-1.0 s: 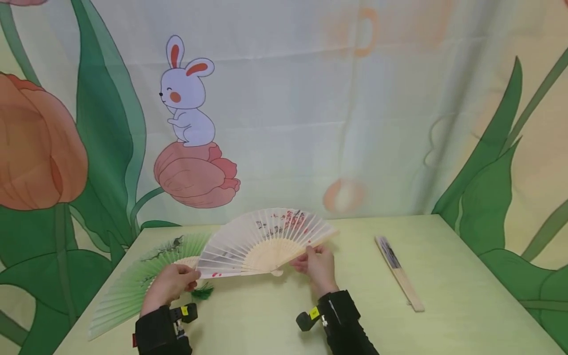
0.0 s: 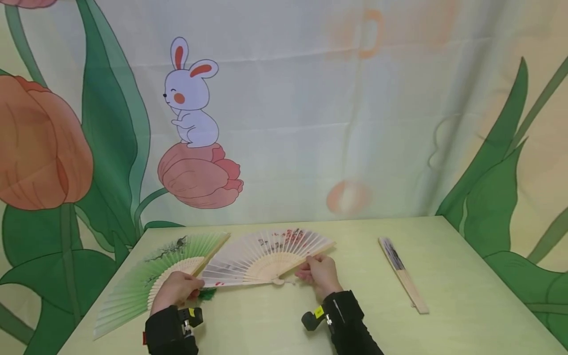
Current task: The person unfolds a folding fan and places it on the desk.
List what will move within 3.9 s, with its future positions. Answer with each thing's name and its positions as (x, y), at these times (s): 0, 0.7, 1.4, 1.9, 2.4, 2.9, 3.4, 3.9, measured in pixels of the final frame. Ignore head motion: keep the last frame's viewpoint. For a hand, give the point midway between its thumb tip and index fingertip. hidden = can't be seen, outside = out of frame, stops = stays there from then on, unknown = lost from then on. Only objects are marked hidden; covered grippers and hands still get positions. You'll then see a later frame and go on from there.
left hand: (204, 283) (205, 275) (221, 253) (241, 237) (346, 254) (395, 285) (411, 283) (409, 284)
right hand: (305, 256) (315, 251) (344, 231) (383, 234) (412, 246) (414, 264) (401, 266) (397, 264)

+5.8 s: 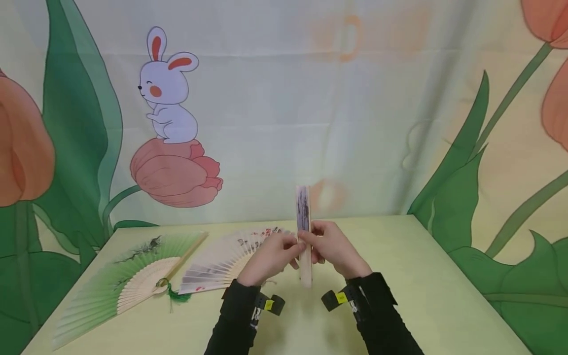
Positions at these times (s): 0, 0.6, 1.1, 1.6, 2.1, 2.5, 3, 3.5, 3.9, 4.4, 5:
folding fan with flowers and birds: (304, 236) (269, 226) (272, 217) (275, 210) (277, 207) (278, 207) (278, 207) (279, 205) (280, 202) stops
left hand: (305, 248) (272, 239) (272, 233) (271, 228) (269, 226) (269, 225) (267, 226) stops
right hand: (298, 233) (268, 233) (275, 227) (283, 223) (289, 223) (290, 222) (294, 219) (297, 218) (302, 216) (305, 215) (307, 214)

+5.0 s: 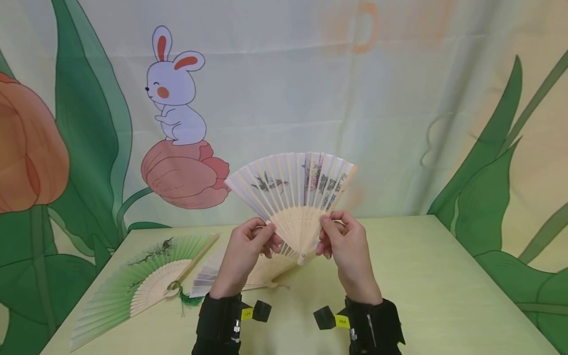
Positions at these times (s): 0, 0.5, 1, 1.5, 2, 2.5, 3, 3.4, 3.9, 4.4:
folding fan with flowers and birds: (295, 202) (296, 200) (297, 197) (299, 195) (299, 191) (302, 186) (306, 184) (310, 183) (316, 182) (317, 182)
left hand: (276, 228) (275, 228) (274, 228) (274, 228) (273, 227) (272, 225) (274, 226) (275, 226) (278, 223) (263, 220)
right hand: (321, 216) (324, 215) (329, 214) (332, 212) (336, 211) (342, 211) (348, 210) (352, 209) (357, 208) (357, 208)

